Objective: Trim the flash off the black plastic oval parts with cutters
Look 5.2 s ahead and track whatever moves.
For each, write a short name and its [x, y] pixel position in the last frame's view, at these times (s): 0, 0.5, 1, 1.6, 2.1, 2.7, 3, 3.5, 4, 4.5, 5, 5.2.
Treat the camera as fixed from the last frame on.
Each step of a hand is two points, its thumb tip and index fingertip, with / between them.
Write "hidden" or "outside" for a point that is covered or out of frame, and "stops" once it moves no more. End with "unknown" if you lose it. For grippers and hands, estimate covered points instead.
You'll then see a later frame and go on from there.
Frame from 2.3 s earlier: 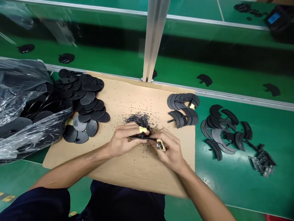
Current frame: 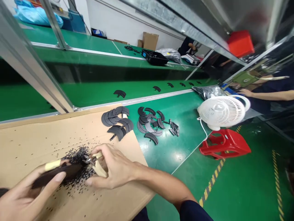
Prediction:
yellow-handled cutters: [96, 162] [93, 156] [92, 157] [95, 153] [96, 160] [93, 158] [94, 159] [97, 151] [98, 152] [98, 151] [97, 155] [99, 151]
black oval part with crescent fitted: hidden [56, 167] [61, 167] [59, 167] [68, 166] [65, 171] [66, 171] [44, 167] outside outside stops
black plastic crescent piece: [26, 104] [26, 104] [26, 104] [26, 104] [26, 104] [26, 104] [26, 104] [26, 104] [26, 104] outside [68, 168] [70, 167]
right hand: [84, 185]/[91, 152] [89, 160]/[84, 150] [88, 161]/[85, 151] [97, 150]/[91, 148] [93, 159]/[86, 159] [96, 153]/[90, 151] [98, 151]/[93, 154] [98, 149]/[93, 146] [102, 146]/[92, 143] [99, 147]/[84, 142] [85, 159]/[85, 154] [83, 156]/[89, 152]

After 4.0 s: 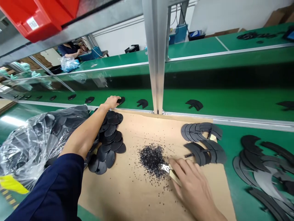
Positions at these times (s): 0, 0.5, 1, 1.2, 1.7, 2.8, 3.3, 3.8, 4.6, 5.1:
yellow-handled cutters: [170, 172] [173, 174] [173, 179] [176, 177] [182, 172] [176, 176] [172, 181] [172, 186] [171, 183] [170, 176]
black oval part with crescent fitted: [120, 100] [109, 108] stops
black plastic crescent piece: [143, 103] [142, 105] [161, 169] [163, 169] [167, 168] [164, 170] [158, 172] [158, 180] hidden hidden
black plastic oval part: hidden hidden hidden [110, 120] [157, 156] [153, 167] [152, 171] [152, 180] [151, 176] [149, 171]
left hand: [121, 101]/[123, 98] [136, 105]/[140, 105] [119, 128]/[123, 127] [111, 121]/[113, 123] [154, 164]/[154, 157] [155, 168]/[158, 153] [155, 174]/[160, 162] [154, 180]/[160, 171] [157, 183]/[161, 171] [154, 176]/[158, 168]
right hand: [175, 168]/[167, 159] [173, 169]/[164, 157] [162, 175]/[162, 168] [163, 172]/[165, 168] [167, 168]/[165, 162] [161, 172]/[163, 168] [162, 175]/[161, 171] [161, 180]/[158, 177] [158, 179]/[158, 177] [166, 174]/[161, 165]

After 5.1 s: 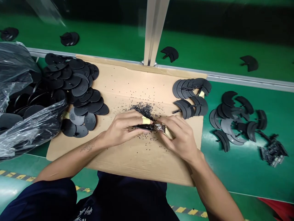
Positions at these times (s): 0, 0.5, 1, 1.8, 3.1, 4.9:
yellow-handled cutters: [163, 129] [161, 132] [162, 126] [164, 128] [167, 125] [166, 140]
black plastic oval part: [143, 127] [147, 130] [142, 125] [151, 131] [148, 122] [85, 40]
black plastic crescent piece: [170, 53] [170, 53] [170, 53] [170, 53] [170, 53] [165, 143]
left hand: [149, 130]/[154, 123] [151, 136]/[153, 130] [147, 128]/[150, 120] [142, 127]/[154, 123] [146, 125]/[145, 116] unknown
right hand: [160, 127]/[155, 120] [160, 127]/[155, 123] [160, 124]/[155, 118] [164, 123]/[158, 119] [168, 122]/[161, 118] [163, 137]/[157, 134]

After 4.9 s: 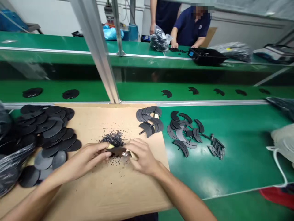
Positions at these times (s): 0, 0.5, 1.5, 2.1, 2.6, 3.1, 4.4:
yellow-handled cutters: [130, 154] [132, 141] [138, 143] [135, 144] [133, 142] [131, 140] [127, 149]
black plastic crescent piece: [118, 151] [119, 138] [125, 138] [121, 141] [120, 138] [118, 140] [111, 146]
black plastic oval part: hidden [67, 132] [112, 143] [114, 142] [113, 139] [113, 142] [111, 147]
right hand: [127, 152]/[122, 150] [122, 139]/[128, 143] [128, 140]/[131, 145] [124, 141]/[131, 147] [121, 139]/[131, 146] [118, 141]/[125, 141] [120, 147]/[117, 145]

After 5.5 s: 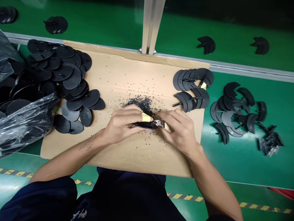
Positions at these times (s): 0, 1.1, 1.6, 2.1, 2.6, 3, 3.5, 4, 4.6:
yellow-handled cutters: [162, 124] [164, 128] [163, 124] [164, 125] [164, 120] [164, 119] [157, 128] [186, 122] [179, 121]
black plastic oval part: [144, 125] [147, 120] [152, 126] [154, 129] [120, 53] [97, 20] [87, 16] stops
black plastic crescent piece: [207, 44] [207, 44] [207, 44] [207, 44] [207, 44] [207, 44] [207, 44] [190, 65] [161, 110]
left hand: [152, 131]/[156, 122] [145, 118]/[150, 114] [143, 120]/[156, 118] [146, 123]/[159, 119] [111, 44]/[121, 46] [102, 8]/[99, 3] [191, 55]/[187, 58] [177, 58]/[184, 61] [74, 24]/[73, 22]
right hand: [158, 122]/[153, 115] [159, 121]/[155, 121] [164, 119]/[158, 115] [165, 117]/[161, 117] [164, 116]/[160, 113] [165, 117]/[161, 115] [160, 128]/[156, 122] [185, 117]/[198, 96] [169, 115]/[168, 116]

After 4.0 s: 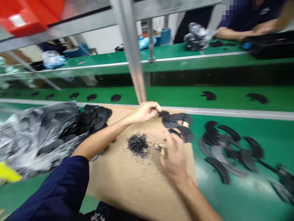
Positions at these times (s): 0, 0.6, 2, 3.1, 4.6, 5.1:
yellow-handled cutters: [161, 149] [156, 149] [155, 153] [157, 162] [149, 148] [147, 149]
black plastic crescent piece: [163, 114] [145, 142] [147, 147] [143, 155] hidden hidden
black plastic oval part: hidden hidden [137, 144] [137, 154] [131, 144] [130, 146]
left hand: [154, 111]/[159, 112] [106, 100]/[105, 98] [139, 142]/[139, 138] [140, 153]/[146, 148] [135, 146]/[139, 140] [135, 149]/[139, 143]
right hand: [163, 147]/[161, 131] [149, 144]/[150, 146] [145, 148]/[148, 153] [147, 155]/[146, 156] [147, 151]/[144, 139] [144, 154]/[143, 140]

